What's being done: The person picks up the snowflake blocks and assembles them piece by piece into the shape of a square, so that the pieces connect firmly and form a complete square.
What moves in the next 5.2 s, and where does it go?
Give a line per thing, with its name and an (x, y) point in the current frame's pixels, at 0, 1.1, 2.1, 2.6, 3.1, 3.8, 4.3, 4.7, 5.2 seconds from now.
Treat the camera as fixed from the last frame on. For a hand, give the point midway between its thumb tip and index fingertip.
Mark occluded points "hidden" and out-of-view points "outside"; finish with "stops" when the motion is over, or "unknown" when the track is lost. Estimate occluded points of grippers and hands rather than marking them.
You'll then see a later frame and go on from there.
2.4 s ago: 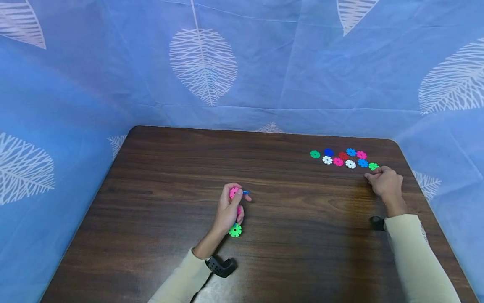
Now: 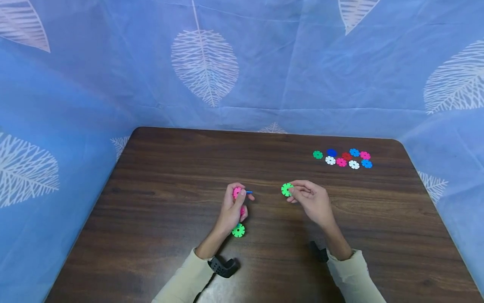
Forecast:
light green snowflake block: (287, 189) (261, 196) (256, 197) (253, 198) (252, 197) stops
dark green snowflake block: (318, 154) (318, 154) (318, 154) (318, 154) (317, 154) (318, 155) (318, 163) (297, 177) (269, 191)
right hand: (296, 187) (270, 195) (301, 188) (323, 166) (324, 152) (325, 154) (324, 163) (302, 178) (274, 192)

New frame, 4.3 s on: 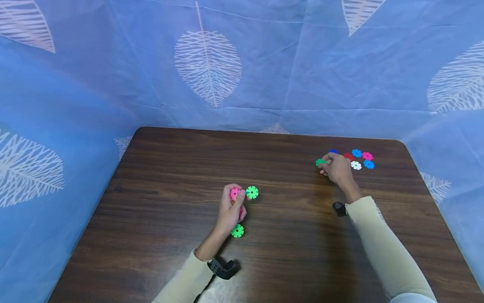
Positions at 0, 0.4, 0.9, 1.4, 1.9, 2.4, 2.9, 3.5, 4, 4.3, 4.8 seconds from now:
dark green snowflake block: (321, 163) (299, 177) (271, 191) (267, 193) (265, 196) (264, 195) stops
right hand: (326, 164) (304, 178) (276, 192) (271, 195) (269, 197) (266, 196) (287, 190) (331, 168) (340, 160) (340, 161) (343, 164)

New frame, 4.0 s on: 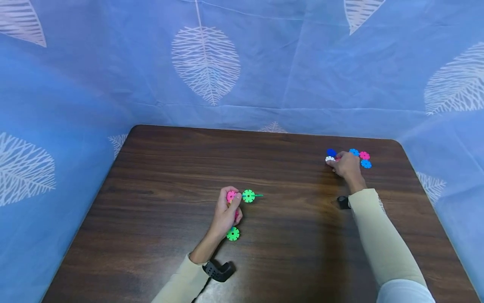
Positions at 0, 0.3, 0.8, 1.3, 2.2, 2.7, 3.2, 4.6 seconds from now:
multicolored snowflake block chain: (237, 215) (237, 215) (237, 212) (238, 213) (239, 213) (240, 214) (241, 215) (245, 209)
light green snowflake block: (248, 196) (249, 196) (249, 193) (250, 194) (251, 194) (253, 196) (254, 197) (253, 187)
dark green snowflake block: (259, 195) (260, 196) (260, 193) (261, 193) (263, 194) (263, 196) (263, 197) (262, 184)
white snowflake block: (330, 159) (330, 159) (335, 162) (330, 172) (277, 192) (273, 196) (272, 197) (270, 183)
right hand: (338, 160) (337, 161) (341, 164) (333, 171) (282, 190) (278, 193) (277, 194) (254, 228)

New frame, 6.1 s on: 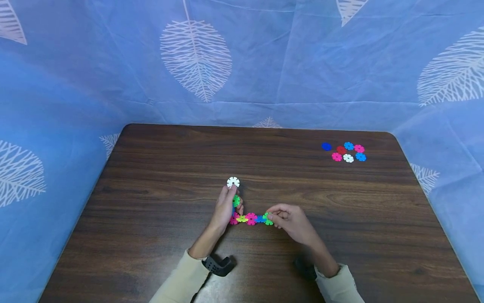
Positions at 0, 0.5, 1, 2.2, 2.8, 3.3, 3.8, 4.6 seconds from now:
multicolored snowflake block chain: (251, 219) (251, 219) (251, 220) (250, 221) (249, 224) (249, 225) (249, 226) (252, 229)
pink snowflake block: (337, 157) (337, 157) (337, 157) (338, 157) (323, 166) (274, 182) (248, 191) (248, 192)
right hand: (273, 214) (311, 184) (343, 159) (342, 159) (329, 165) (282, 183) (255, 194) (254, 194)

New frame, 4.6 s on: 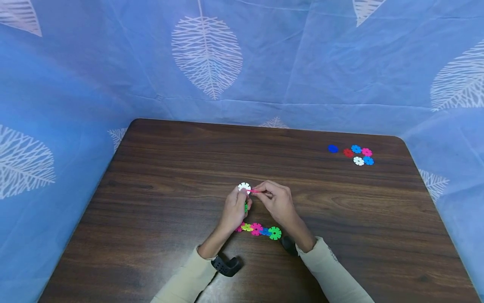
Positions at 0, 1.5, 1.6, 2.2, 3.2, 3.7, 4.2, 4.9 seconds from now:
dark green snowflake block: hidden (232, 195) (232, 196) (231, 195) hidden hidden (240, 198) (241, 200)
white snowflake block: (244, 189) (235, 188) (235, 188) (234, 187) (236, 187) (239, 188) (243, 191) (243, 192)
pink snowflake block: (255, 191) (246, 189) (246, 189) (245, 189) (248, 188) (250, 189) (253, 191) (253, 191)
white snowflake block: (358, 161) (358, 161) (358, 161) (359, 159) (324, 174) (276, 189) (264, 193) (262, 193)
left hand: (252, 194) (248, 184) (247, 184) (246, 183) (248, 184) (251, 186) (255, 189) (256, 190)
right hand: (259, 193) (352, 167) (357, 164) (365, 159) (331, 172) (284, 188) (272, 191) (269, 191)

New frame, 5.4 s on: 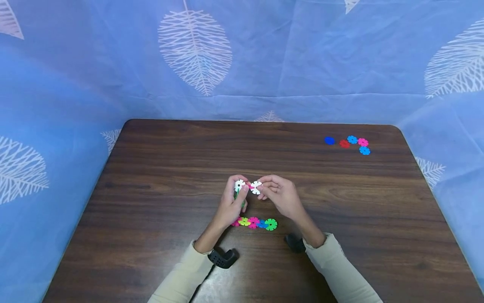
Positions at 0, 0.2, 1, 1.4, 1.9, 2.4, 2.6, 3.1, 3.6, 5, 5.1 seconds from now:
white snowflake block: (240, 185) (238, 184) (233, 185) (233, 186) (230, 185) (229, 185) (230, 183) (231, 184) (232, 183) (234, 187) (234, 187)
pink snowflake block: (249, 185) (248, 184) (242, 184) (240, 185) (239, 184) (237, 183) (236, 183) (239, 183) hidden (242, 186) (242, 186)
white snowflake block: (256, 188) (256, 184) (250, 186) (249, 187) (247, 186) (246, 187) (246, 185) (249, 185) (249, 183) (252, 187) (252, 188)
dark blue snowflake block: (330, 141) (330, 141) (330, 141) (330, 141) (330, 139) (331, 141) (334, 143) (310, 162) (280, 177) (263, 189) (263, 189)
right hand: (264, 185) (267, 181) (316, 167) (334, 147) (335, 137) (337, 141) (341, 142) (316, 160) (286, 177) (267, 190) (267, 191)

